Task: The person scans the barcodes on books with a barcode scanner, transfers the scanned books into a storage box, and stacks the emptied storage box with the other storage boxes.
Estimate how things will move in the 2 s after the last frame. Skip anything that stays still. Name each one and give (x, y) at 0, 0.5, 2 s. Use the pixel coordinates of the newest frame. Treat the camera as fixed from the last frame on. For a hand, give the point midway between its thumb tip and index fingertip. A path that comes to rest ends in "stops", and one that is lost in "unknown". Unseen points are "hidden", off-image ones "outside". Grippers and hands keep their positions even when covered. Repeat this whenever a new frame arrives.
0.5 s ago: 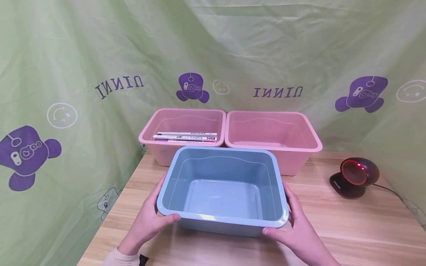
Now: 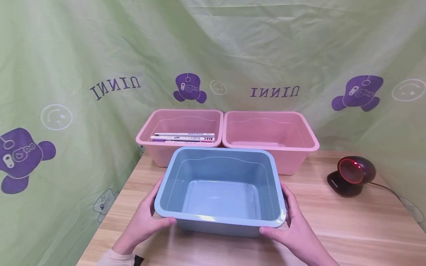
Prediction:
blue plastic storage box: (220, 190) (238, 181) (273, 114)
left hand: (169, 196) (171, 186) (226, 114)
right hand: (272, 203) (304, 192) (320, 113)

